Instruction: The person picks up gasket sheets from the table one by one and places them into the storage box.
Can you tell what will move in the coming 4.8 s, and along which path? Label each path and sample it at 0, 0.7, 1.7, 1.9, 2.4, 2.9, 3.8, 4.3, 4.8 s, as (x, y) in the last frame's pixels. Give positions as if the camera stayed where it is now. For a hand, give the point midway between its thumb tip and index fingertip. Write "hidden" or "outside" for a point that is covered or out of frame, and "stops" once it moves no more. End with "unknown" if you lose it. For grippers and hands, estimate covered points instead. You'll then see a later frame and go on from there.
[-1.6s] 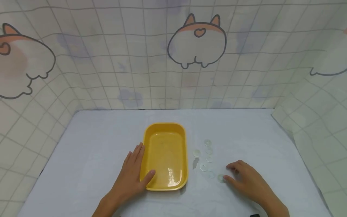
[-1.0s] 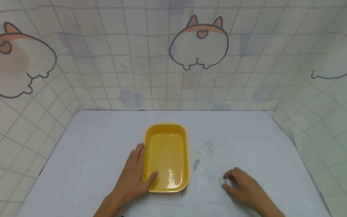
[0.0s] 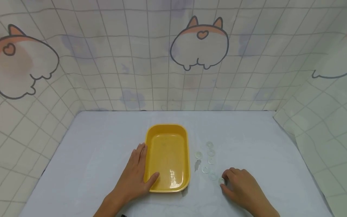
round metal washer gasket: (222, 181) hidden (219, 176) (220, 175) (218, 172) (215, 167) (204, 161) (198, 156) (188, 155)
right hand: (220, 180) (223, 182) (217, 175) (217, 174) (215, 171) (212, 166) (203, 160) (195, 155) (186, 154)

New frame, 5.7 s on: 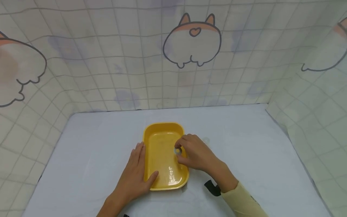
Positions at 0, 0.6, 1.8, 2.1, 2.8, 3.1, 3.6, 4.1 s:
round metal washer gasket: (178, 151) (171, 149) (166, 156) stops
right hand: (176, 151) (171, 148) (179, 148) (185, 149) (199, 155) (203, 160) (208, 167) (209, 169)

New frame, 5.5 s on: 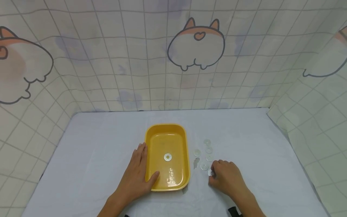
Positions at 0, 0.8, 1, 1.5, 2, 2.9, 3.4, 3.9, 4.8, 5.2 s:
round metal washer gasket: (211, 172) (212, 174) (213, 174) (213, 174) (212, 173) (207, 161) (204, 155) (199, 152) (192, 148) (187, 146)
right hand: (211, 173) (211, 173) (211, 173) (211, 173) (210, 171) (205, 160) (201, 155) (196, 152) (190, 148) (184, 145)

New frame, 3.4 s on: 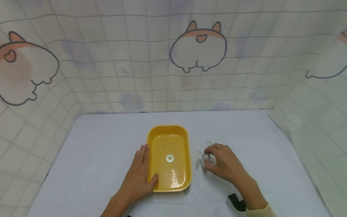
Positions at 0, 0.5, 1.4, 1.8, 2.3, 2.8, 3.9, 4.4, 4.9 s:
round metal washer gasket: (206, 157) (201, 153) (195, 149) (189, 147) (180, 144) (176, 142) (171, 148) stops
right hand: (203, 156) (198, 153) (192, 149) (186, 146) (179, 144) (175, 142) (171, 137) (178, 140) (185, 144)

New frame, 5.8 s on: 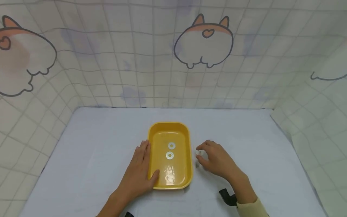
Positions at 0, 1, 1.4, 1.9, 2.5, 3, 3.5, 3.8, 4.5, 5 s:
round metal washer gasket: (206, 166) (206, 166) (208, 166) (208, 167) (209, 167) (209, 167) (210, 168) (210, 169) (210, 163) (208, 155)
right hand: (196, 152) (206, 166) (207, 167) (207, 167) (209, 167) (208, 167) (208, 168) (206, 168) (207, 162) (206, 154)

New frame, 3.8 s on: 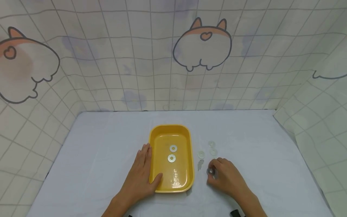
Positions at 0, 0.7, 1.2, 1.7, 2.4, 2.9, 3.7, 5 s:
round metal washer gasket: (211, 171) (211, 165) (209, 157) (200, 150) (189, 147) (183, 147) (178, 145) (179, 151)
right hand: (208, 171) (208, 164) (207, 156) (198, 150) (188, 148) (181, 147) (177, 145) (203, 147)

